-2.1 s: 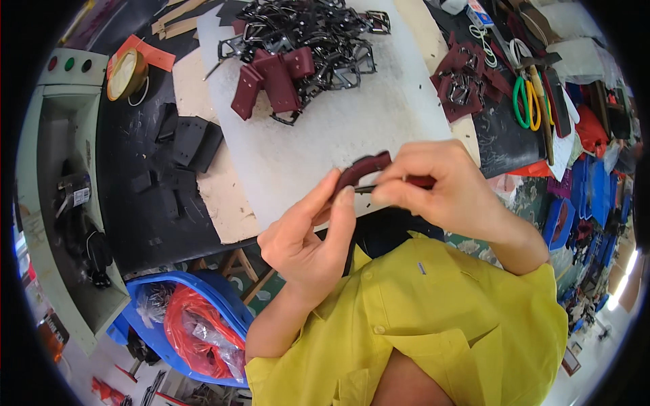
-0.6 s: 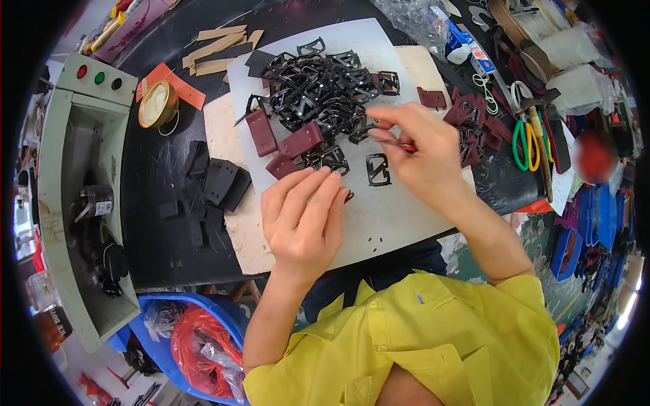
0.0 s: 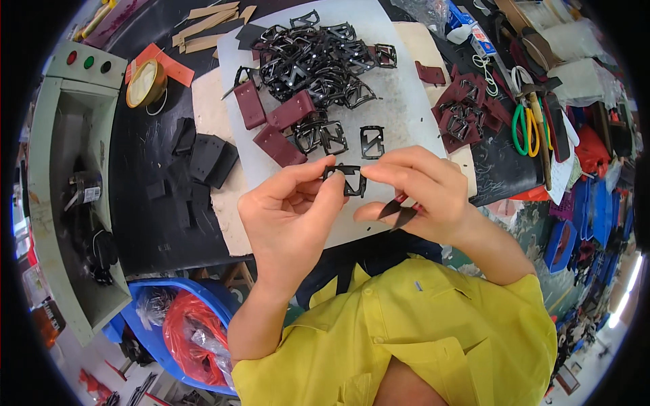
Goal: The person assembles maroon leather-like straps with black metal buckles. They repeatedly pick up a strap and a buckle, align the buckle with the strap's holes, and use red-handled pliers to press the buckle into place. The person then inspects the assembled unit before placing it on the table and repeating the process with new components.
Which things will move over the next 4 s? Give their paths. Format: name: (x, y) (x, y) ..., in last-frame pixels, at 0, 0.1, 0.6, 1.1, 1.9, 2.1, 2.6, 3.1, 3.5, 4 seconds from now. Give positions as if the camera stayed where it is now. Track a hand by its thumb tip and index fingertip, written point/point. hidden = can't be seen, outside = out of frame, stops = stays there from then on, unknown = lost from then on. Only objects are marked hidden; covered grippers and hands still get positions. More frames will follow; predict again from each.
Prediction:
red-handled snips: (402, 206) (403, 224) (417, 197) (406, 240) (420, 253) (440, 210) (405, 237) (411, 201) (406, 247) (402, 242)
maroon leather strap: (338, 180) (337, 182) (336, 191) (336, 191) (336, 191) (335, 196) (342, 213) (355, 217) (352, 225) (358, 223)
black metal buckle: (345, 181) (348, 187) (361, 212) (352, 209) (373, 204) (385, 192) (345, 237) (361, 226) (363, 236) (368, 231)
left hand: (339, 180)/(334, 161) (339, 185)/(334, 168) (356, 206)/(350, 186) (343, 204)/(334, 198) (326, 219)/(311, 201) (324, 210)/(319, 204) (311, 227)/(317, 204) (354, 248)/(341, 219) (336, 226)/(341, 213) (356, 242)/(349, 223)
right hand: (371, 201)/(376, 174) (371, 208)/(375, 180) (378, 193)/(379, 175) (371, 216)/(377, 200) (392, 224)/(383, 211) (397, 206)/(396, 187) (364, 243)/(357, 231) (373, 219)/(369, 203) (374, 241)/(377, 225) (388, 232)/(381, 221)

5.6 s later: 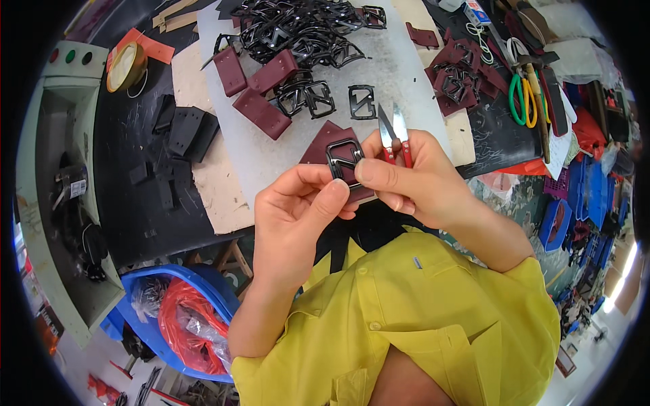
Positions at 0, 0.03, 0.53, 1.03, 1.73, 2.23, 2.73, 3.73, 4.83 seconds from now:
red-handled snips: (395, 138) (398, 139) (432, 150) (415, 148) (388, 141) (396, 181) (400, 160) (412, 131) (416, 169)
maroon leather strap: (348, 162) (350, 163) (338, 181) (358, 182) (346, 201) (351, 205) (337, 183) (335, 138) (371, 179)
left hand: (335, 184)/(338, 172) (338, 187)/(340, 173) (333, 187)/(329, 158) (357, 203)/(343, 167) (341, 195)/(343, 189) (347, 199)/(345, 197) (336, 180)/(333, 177) (329, 152)/(324, 147) (359, 185)/(362, 173)
right hand: (361, 167)/(371, 170) (360, 169)/(370, 170) (369, 168)/(371, 155) (366, 162)/(369, 164) (366, 170)/(367, 138) (400, 187)/(388, 173) (400, 182)/(391, 154) (372, 154)/(364, 138) (380, 169)/(383, 165)

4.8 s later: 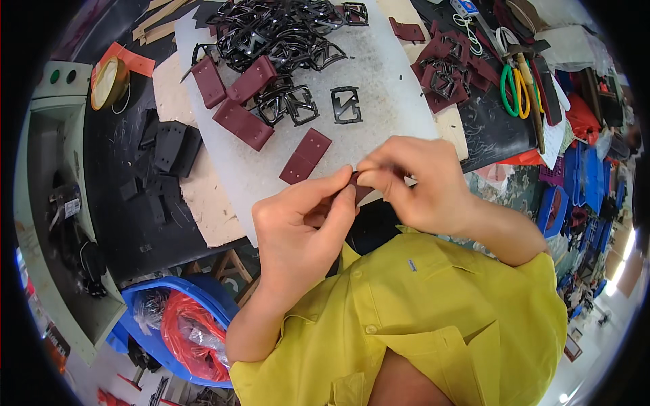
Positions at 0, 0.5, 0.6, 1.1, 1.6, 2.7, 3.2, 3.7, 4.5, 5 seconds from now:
red-handled snips: (404, 173) (381, 181) (382, 181) (382, 158) (359, 194) (409, 155) (464, 97) (398, 144) (405, 178) (399, 210)
maroon leather strap: (357, 187) (333, 188) (334, 189) (308, 167) (349, 169) (340, 180) (413, 64) stops
black metal buckle: hidden hidden hidden hidden hidden (342, 183) (422, 63) stops
black metal buckle: (346, 105) (346, 105) (346, 105) (346, 105) (346, 105) (346, 105) (352, 103) (332, 162) (345, 183) (335, 176)
left hand: (346, 193)/(348, 180) (319, 190)/(320, 173) (321, 193)/(323, 176) (298, 177)/(296, 152) (325, 189)/(324, 151) (314, 174)/(320, 171) (353, 107)/(341, 87) (329, 159)/(314, 142) (346, 173)/(338, 158) (327, 173)/(312, 171)
right hand: (367, 175)/(370, 170) (389, 190)/(371, 165) (389, 193)/(369, 174) (394, 180)/(384, 158) (385, 197)/(376, 188) (365, 171)/(361, 172) (426, 79)/(425, 65) (350, 161)/(355, 141) (368, 160)/(363, 144) (349, 185)/(362, 168)

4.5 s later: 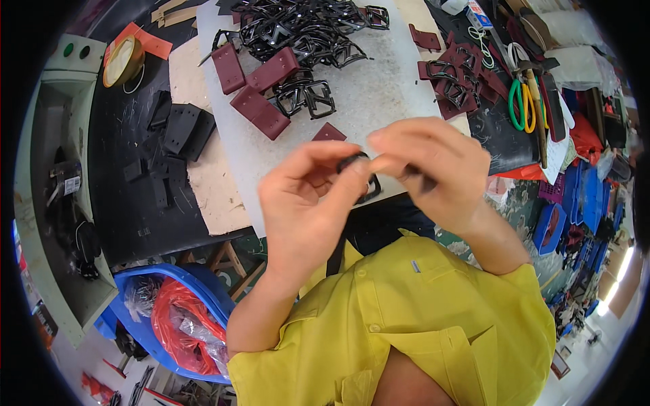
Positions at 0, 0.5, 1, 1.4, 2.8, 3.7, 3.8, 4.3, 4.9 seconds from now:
red-handled snips: (418, 177) (410, 208) (374, 244) (445, 169) (424, 188) (423, 191) (418, 182) (413, 169) (417, 161)
maroon leather strap: (328, 135) (328, 135) (328, 135) (314, 142) (369, 182) (367, 185) (367, 185) (369, 182) (365, 192)
black metal buckle: (360, 178) (349, 171) (343, 190) (376, 160) (371, 207) (369, 208) (369, 206) (371, 206) (382, 198)
left hand: (361, 168)/(353, 153) (342, 167)/(327, 163) (342, 197)/(331, 184) (299, 174)/(297, 152) (342, 204)/(346, 181) (344, 208)/(350, 181) (345, 211)/(354, 184) (349, 207)/(353, 182) (347, 195)/(359, 182)
right hand: (383, 157)/(382, 141) (362, 180)/(376, 165) (376, 209)/(362, 190) (393, 175)/(387, 160) (385, 208)/(377, 196) (385, 205)/(377, 196) (384, 207)/(379, 197) (384, 205)/(379, 198) (400, 192)/(383, 185)

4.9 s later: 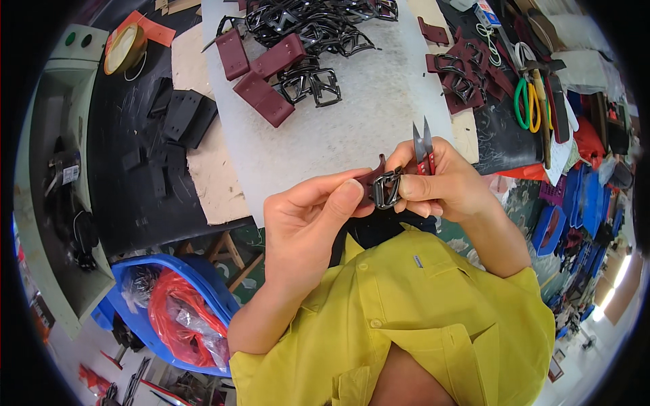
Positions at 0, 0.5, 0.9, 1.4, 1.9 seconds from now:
red-handled snips: (424, 152) (426, 149) (421, 150) (448, 163) (413, 202)
maroon leather strap: (370, 183) (370, 183) (370, 188) (379, 163) (363, 183)
black metal buckle: (387, 189) (389, 185) (387, 185) (386, 181) (374, 195)
left hand: (351, 184)/(364, 172) (352, 182)/(365, 177) (356, 189)/(367, 182) (368, 198)/(357, 162) (343, 187)/(355, 173)
right hand: (406, 183)/(388, 176) (406, 174)/(388, 166) (404, 172)/(387, 168) (397, 182)/(396, 159) (403, 192)/(394, 179)

